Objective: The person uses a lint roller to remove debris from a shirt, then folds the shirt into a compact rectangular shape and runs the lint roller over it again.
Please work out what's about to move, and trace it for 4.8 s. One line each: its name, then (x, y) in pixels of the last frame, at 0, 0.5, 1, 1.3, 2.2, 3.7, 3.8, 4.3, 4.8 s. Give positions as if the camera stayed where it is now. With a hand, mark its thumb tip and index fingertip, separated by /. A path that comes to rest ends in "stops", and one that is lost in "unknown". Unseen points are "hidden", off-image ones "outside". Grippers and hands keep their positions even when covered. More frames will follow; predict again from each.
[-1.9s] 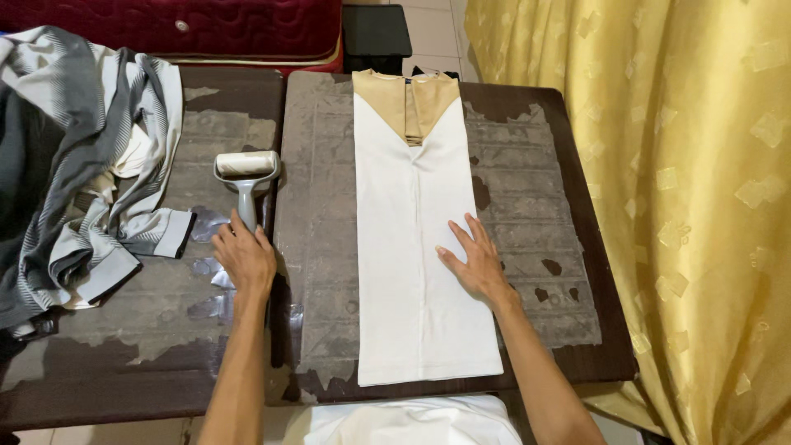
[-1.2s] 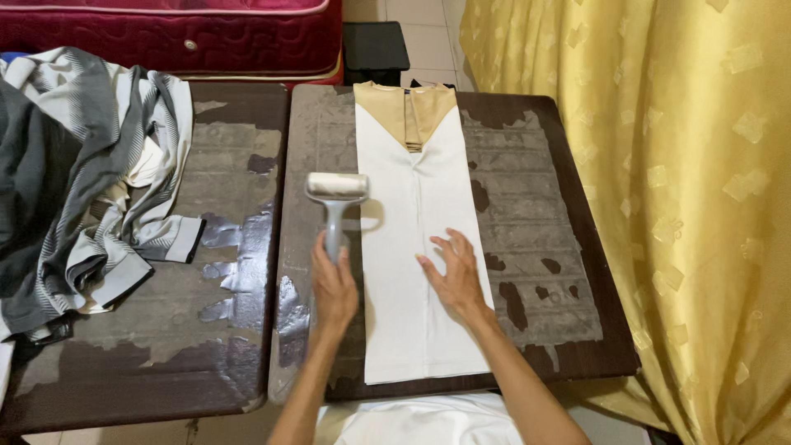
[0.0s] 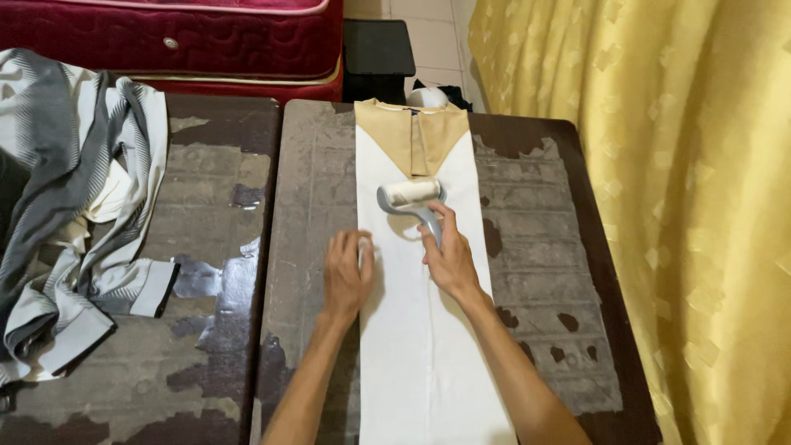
gray-handled lint roller: (417, 205) (404, 171) (396, 132) (395, 117) (394, 148) (402, 139) (402, 138) (396, 106) (396, 140)
left hand: (370, 248)/(368, 238) (372, 195)/(366, 169) stops
right hand: (424, 230)/(433, 205) (409, 186)/(414, 168) (396, 148)/(402, 132) (395, 133)/(402, 118) (399, 162)/(406, 143) (403, 152)/(412, 136) (404, 154)/(413, 138) (398, 117)/(405, 107) (402, 156)/(408, 139)

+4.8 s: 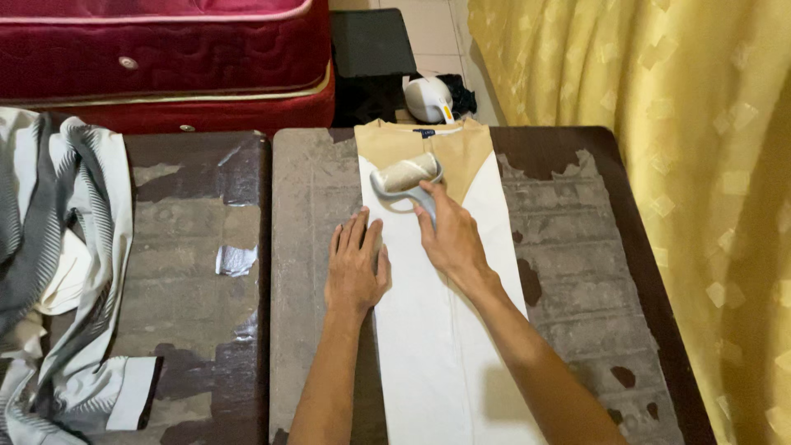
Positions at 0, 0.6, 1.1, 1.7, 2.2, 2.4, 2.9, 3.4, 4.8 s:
gray-handled lint roller: (410, 187) (427, 228) (428, 232) (394, 214) (417, 244) (423, 246) (432, 262) (434, 311) (415, 294)
left hand: (381, 252)/(376, 222) (381, 252)/(375, 222) (384, 254)/(360, 216) (386, 259)/(359, 237) (377, 258)/(358, 222) (374, 254)/(366, 212) (379, 252)/(383, 219) (349, 271)/(344, 239) (382, 325)/(379, 299)
right hand: (420, 208)/(426, 184) (440, 257)/(442, 229) (443, 257)/(446, 230) (406, 239)/(407, 213) (430, 273)/(431, 242) (434, 272)/(436, 243) (444, 289)/(444, 259) (451, 344)/(452, 311) (426, 324)/(430, 292)

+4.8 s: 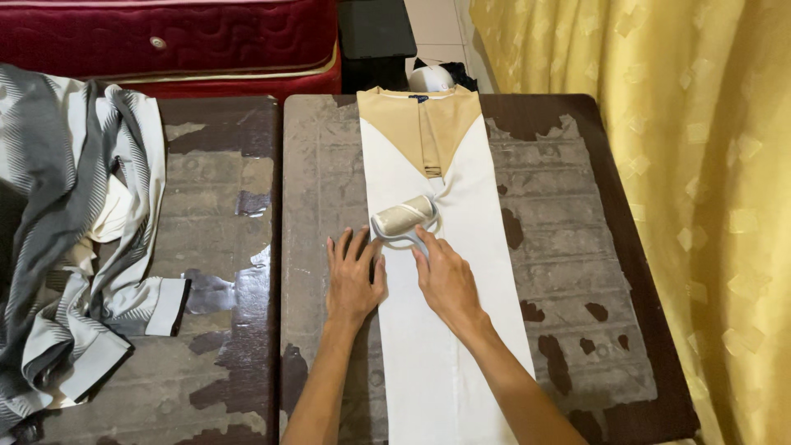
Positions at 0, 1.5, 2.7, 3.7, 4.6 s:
gray-handled lint roller: (408, 227) (391, 214) (430, 278) (413, 265) (440, 297)
left hand: (380, 261)/(377, 238) (376, 262)/(362, 240) (377, 268)/(363, 239) (362, 268)/(354, 227) (417, 355)/(406, 319)
right hand: (416, 252)/(420, 227) (396, 232)/(400, 209) (438, 305)/(443, 278) (422, 296)/(425, 269) (451, 325)/(453, 297)

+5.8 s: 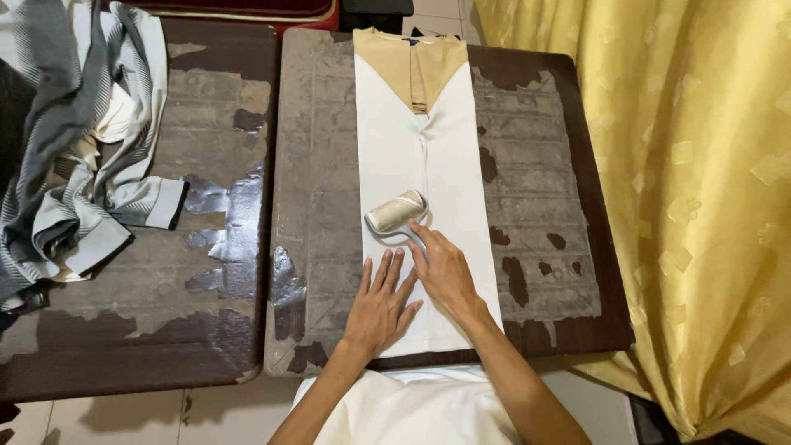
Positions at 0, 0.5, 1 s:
left hand: (418, 303)/(415, 268) (425, 312)/(425, 275) (379, 292)/(381, 269)

